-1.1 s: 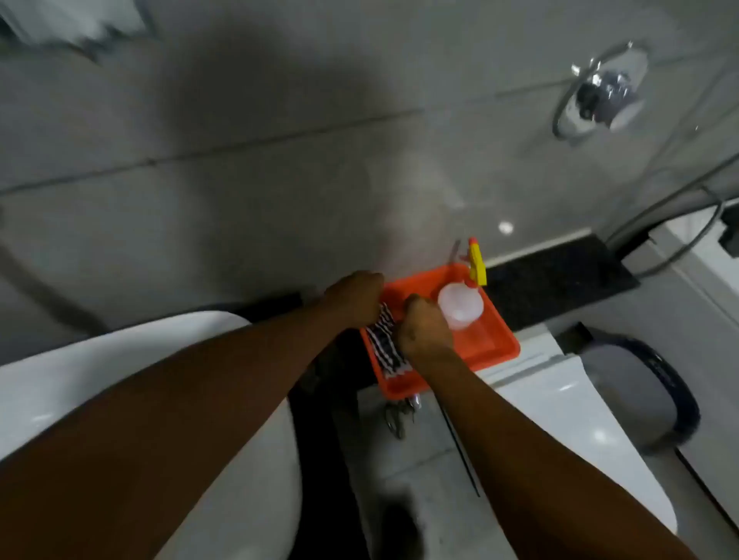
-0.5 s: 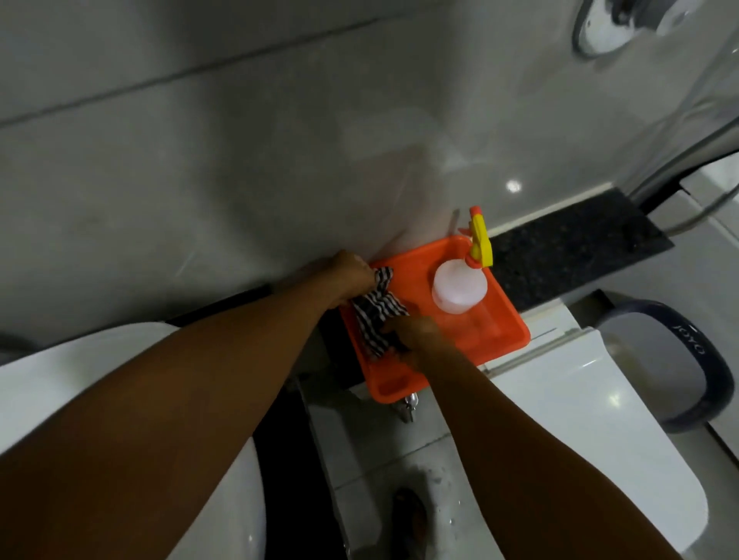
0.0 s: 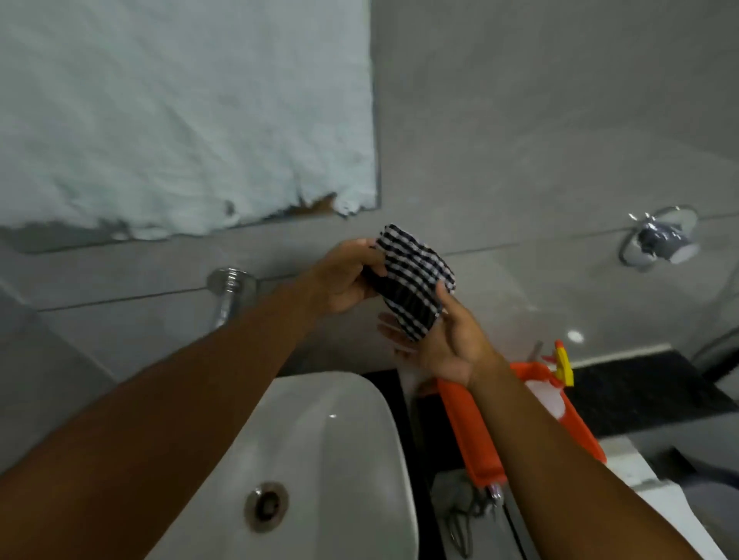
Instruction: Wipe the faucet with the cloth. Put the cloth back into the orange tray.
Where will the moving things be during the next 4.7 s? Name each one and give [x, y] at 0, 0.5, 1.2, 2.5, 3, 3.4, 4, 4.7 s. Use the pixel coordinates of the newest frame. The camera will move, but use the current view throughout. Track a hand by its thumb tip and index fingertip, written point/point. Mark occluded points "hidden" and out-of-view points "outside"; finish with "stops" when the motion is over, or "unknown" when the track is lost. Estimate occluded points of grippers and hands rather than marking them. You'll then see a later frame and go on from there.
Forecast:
black and white checkered cloth: [412, 279] [201, 265] [235, 292] [234, 306] [231, 345] [231, 394] [421, 398] [475, 422]
left hand: [383, 275]/[400, 257] [162, 269]/[158, 264] [233, 280]/[234, 297] [243, 278]/[240, 295] [240, 341]/[221, 340] [245, 393]/[225, 380] [395, 372]/[404, 360] [472, 398]/[469, 397]
right hand: [430, 283]/[393, 296] [206, 257]/[230, 262] [292, 285]/[277, 244] [285, 290]/[271, 243] [282, 294]/[275, 245] [244, 342]/[244, 358] [434, 410]/[433, 397] [478, 435]/[492, 431]

